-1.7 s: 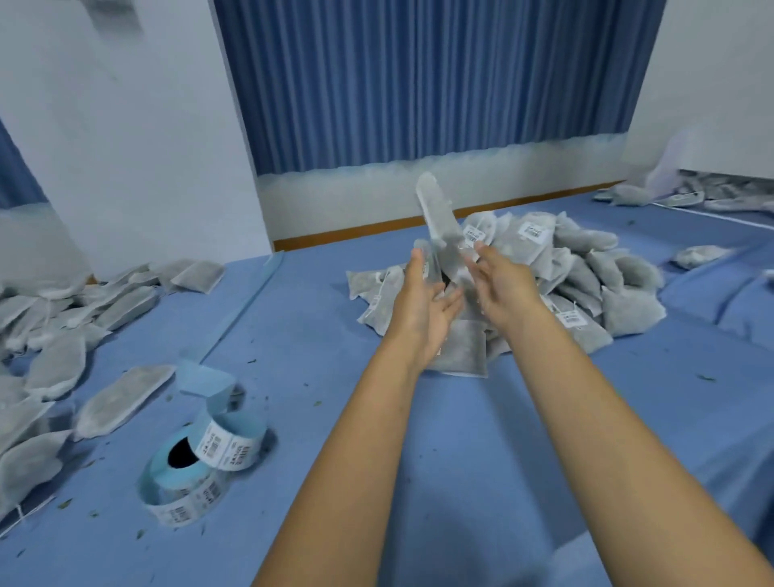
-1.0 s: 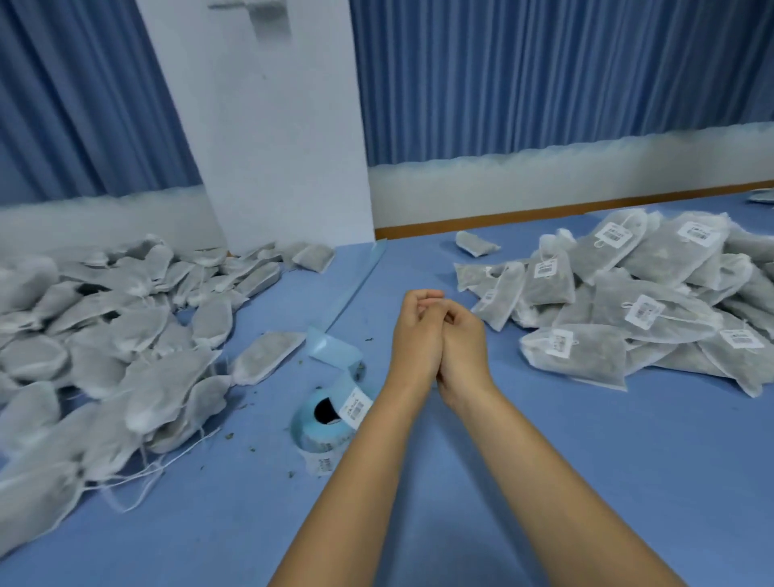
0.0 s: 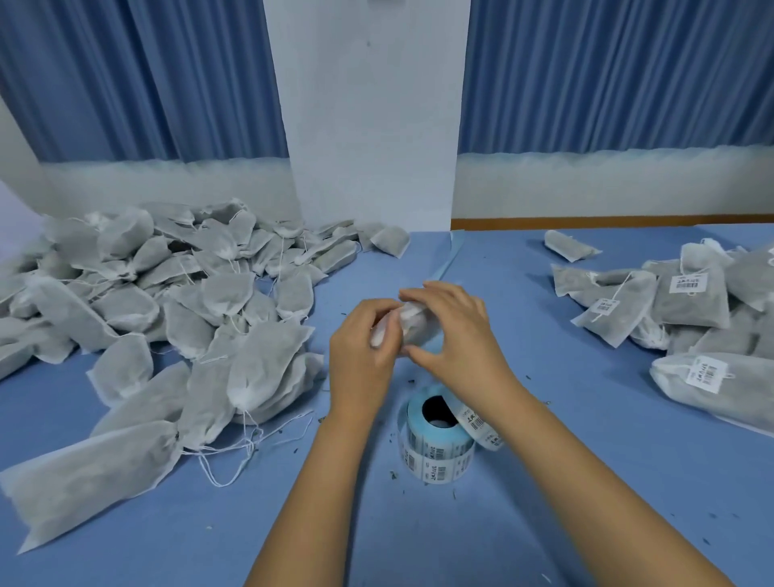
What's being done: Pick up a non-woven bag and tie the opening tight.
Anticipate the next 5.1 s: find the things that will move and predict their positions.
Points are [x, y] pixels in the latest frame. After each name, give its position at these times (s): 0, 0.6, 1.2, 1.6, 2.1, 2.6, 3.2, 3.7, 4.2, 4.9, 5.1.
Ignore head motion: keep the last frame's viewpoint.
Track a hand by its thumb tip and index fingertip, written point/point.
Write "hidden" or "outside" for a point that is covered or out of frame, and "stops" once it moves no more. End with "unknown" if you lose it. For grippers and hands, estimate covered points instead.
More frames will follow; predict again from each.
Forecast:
white non-woven drawstring bag: [409, 323] [468, 333] [458, 361] [443, 353] [384, 337] [353, 409] [386, 398] [396, 385] [409, 391] [397, 389] [398, 388]
left hand: [398, 311]/[402, 307] [429, 317]/[430, 342] [463, 327]/[485, 334] [458, 336]/[457, 334] [411, 305]/[408, 311] [398, 339]/[404, 353] [412, 341]/[423, 327] [423, 322]/[428, 326] [432, 328]/[438, 339] [422, 344]/[426, 344] [409, 352]/[405, 341]
right hand: [403, 343]/[400, 297] [480, 324]/[467, 322] [450, 338]/[451, 322] [469, 318]/[475, 317] [486, 310]/[487, 312] [492, 318]/[488, 316] [438, 343]/[439, 350] [436, 346]/[439, 353] [438, 331]/[446, 338] [492, 313]/[489, 316] [498, 307]/[493, 310]

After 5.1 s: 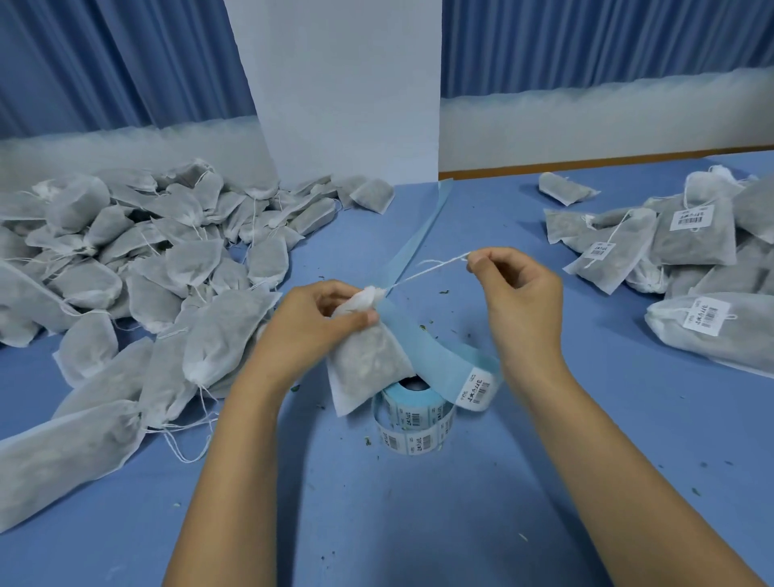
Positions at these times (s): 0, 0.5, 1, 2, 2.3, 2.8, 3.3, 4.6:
white non-woven drawstring bag: [365, 352] [339, 309] [367, 265] [381, 256] [358, 252] [398, 274] [381, 272] [355, 266]
white barcode sticker: hidden hidden hidden [400, 297] [404, 298] [418, 307] [406, 304] [460, 256]
left hand: [377, 313]/[373, 301] [314, 249]/[313, 257] [374, 273]/[315, 239] [403, 299]/[394, 275] [374, 279]/[370, 266] [426, 315]/[413, 302] [391, 294]/[401, 294] [360, 262]/[368, 257]
right hand: [473, 256]/[466, 260] [367, 326]/[366, 331] [406, 305]/[409, 296] [426, 314]/[421, 291] [431, 314]/[422, 302] [424, 307]/[416, 305] [420, 306]/[415, 302] [472, 253]/[476, 267]

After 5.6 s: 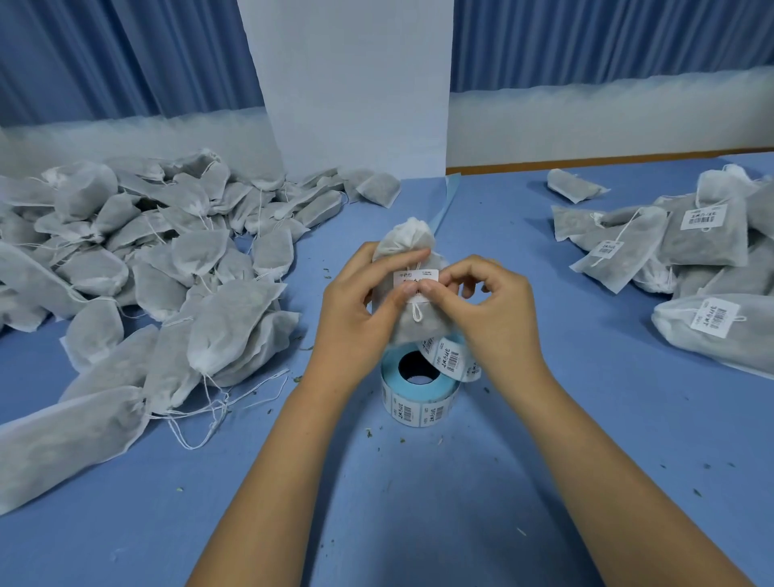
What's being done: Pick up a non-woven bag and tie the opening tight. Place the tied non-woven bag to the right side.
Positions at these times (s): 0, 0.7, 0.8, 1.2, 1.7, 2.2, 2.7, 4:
white non-woven drawstring bag: [411, 278] [411, 293] [421, 275] [511, 263] [625, 182] [607, 196] stops
white non-woven drawstring bag: [230, 324] [230, 324] [230, 324] [230, 324] [230, 324] [230, 324] [221, 325] [388, 327]
white barcode sticker: [415, 281] [420, 288] [427, 266] [575, 258] [746, 149] hidden hidden hidden
left hand: [414, 280]/[425, 249] [413, 255]/[411, 260] [422, 231]/[418, 239] [580, 249]/[557, 265] [668, 226]/[604, 228] [571, 281]/[594, 288] [286, 311]/[283, 282] [398, 294]/[411, 288]
right hand: [417, 281]/[436, 289] [430, 268]/[432, 271] [434, 267]/[436, 269] [593, 271]/[577, 275] [766, 232]/[757, 233] [582, 306]/[565, 284] [389, 316]/[364, 304] [409, 292]/[385, 294]

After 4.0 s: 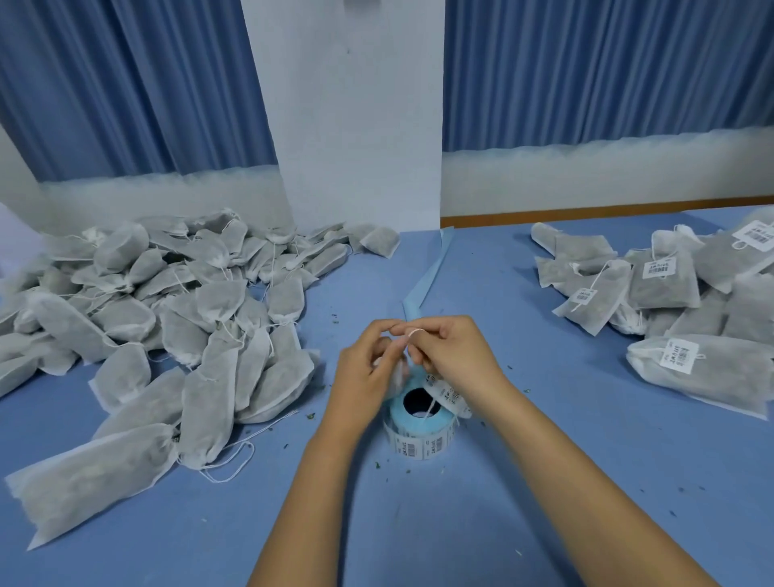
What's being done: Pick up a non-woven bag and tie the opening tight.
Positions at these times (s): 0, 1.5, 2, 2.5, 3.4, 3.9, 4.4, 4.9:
white non-woven drawstring bag: [394, 366] [376, 368] [370, 380] [374, 393] [352, 368] [375, 339] [360, 332] [395, 334]
left hand: [402, 337]/[413, 332] [412, 352]/[416, 351] [396, 342]/[401, 347] [405, 344]/[415, 348] [333, 331]/[327, 373] [383, 336]/[354, 292] [355, 349]/[386, 349] [418, 356]/[422, 342]
right hand: [412, 335]/[391, 337] [431, 335]/[428, 337] [405, 340]/[412, 340] [418, 338]/[423, 345] [399, 350]/[400, 360] [392, 363]/[391, 366] [439, 377]/[440, 379] [416, 367]/[407, 364]

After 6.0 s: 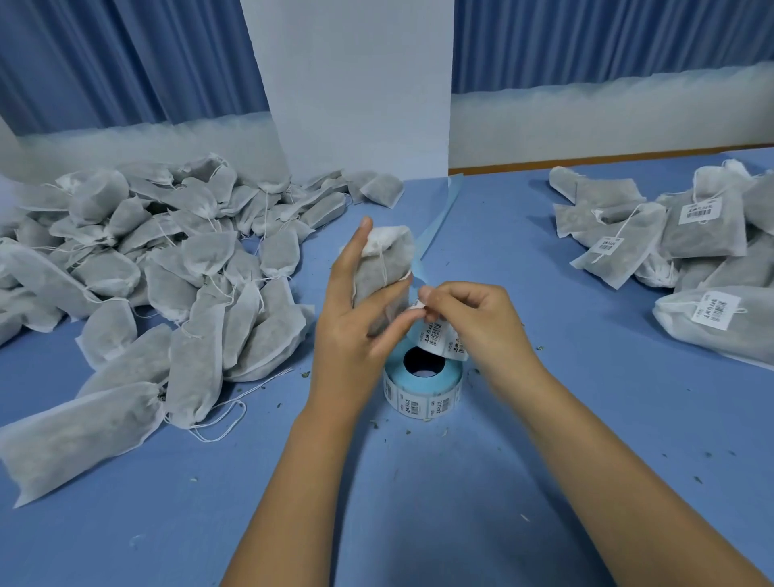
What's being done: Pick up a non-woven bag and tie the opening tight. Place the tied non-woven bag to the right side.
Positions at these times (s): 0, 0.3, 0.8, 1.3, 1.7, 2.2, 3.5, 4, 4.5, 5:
white non-woven drawstring bag: [385, 276] [368, 274] [399, 282] [406, 292] [404, 297] [404, 297] [533, 257] stops
white non-woven drawstring bag: [271, 343] [271, 343] [271, 343] [271, 343] [271, 343] [271, 343] [271, 343] [277, 336] [351, 263] [337, 307]
white barcode sticker: [421, 305] [428, 269] [408, 293] [410, 303] [406, 303] [406, 301] hidden [537, 246] stops
left hand: [415, 300]/[411, 275] [383, 293]/[388, 261] [419, 311]/[419, 263] [404, 295]/[397, 248] [394, 287]/[382, 246] [402, 265]/[375, 237] [606, 267]/[608, 253] [314, 327]/[288, 318] [314, 229]/[349, 232] [283, 280]/[274, 277]
right hand: [417, 287]/[423, 322] [434, 271]/[444, 288] [407, 297]/[421, 312] [402, 291]/[428, 325] [409, 294]/[415, 296] [414, 277]/[420, 291] [566, 284]/[550, 279] [379, 323]/[371, 318] [362, 293]/[375, 254] [419, 289]/[412, 305]

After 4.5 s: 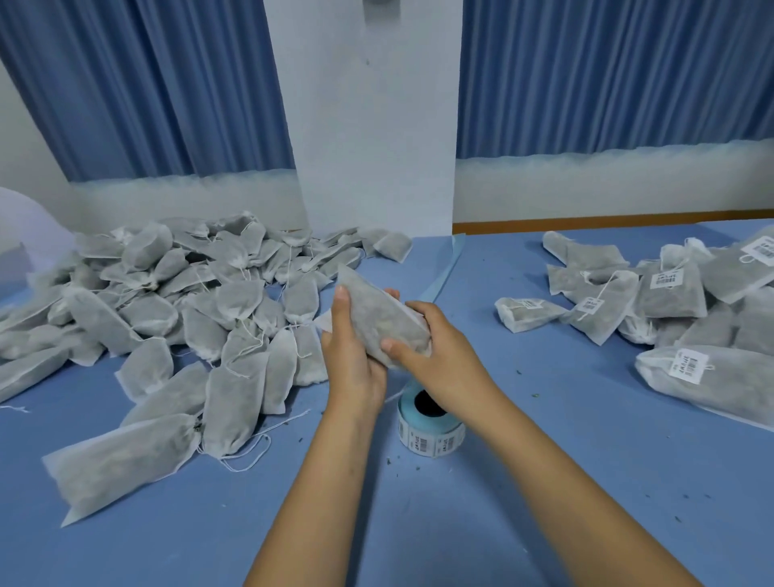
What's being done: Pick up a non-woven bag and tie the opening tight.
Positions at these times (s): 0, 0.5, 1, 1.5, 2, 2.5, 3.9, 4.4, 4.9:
white non-woven drawstring bag: [381, 318] [359, 354] [387, 353] [393, 375] [404, 366] [405, 364] [388, 355] [393, 350] [369, 330]
left hand: [346, 287]/[372, 290] [312, 327]/[303, 324] [419, 336]/[421, 347] [411, 334]/[423, 328] [433, 362]/[435, 363] [425, 342]/[429, 348] [364, 317]/[375, 326] [368, 307]/[377, 298] [370, 333]/[365, 305]
right hand: [383, 341]/[394, 309] [429, 339]/[423, 353] [453, 329]/[449, 329] [429, 352]/[429, 361] [442, 337]/[435, 342] [428, 350]/[429, 356] [444, 333]/[446, 343] [411, 365]/[411, 369] [434, 360]/[435, 349]

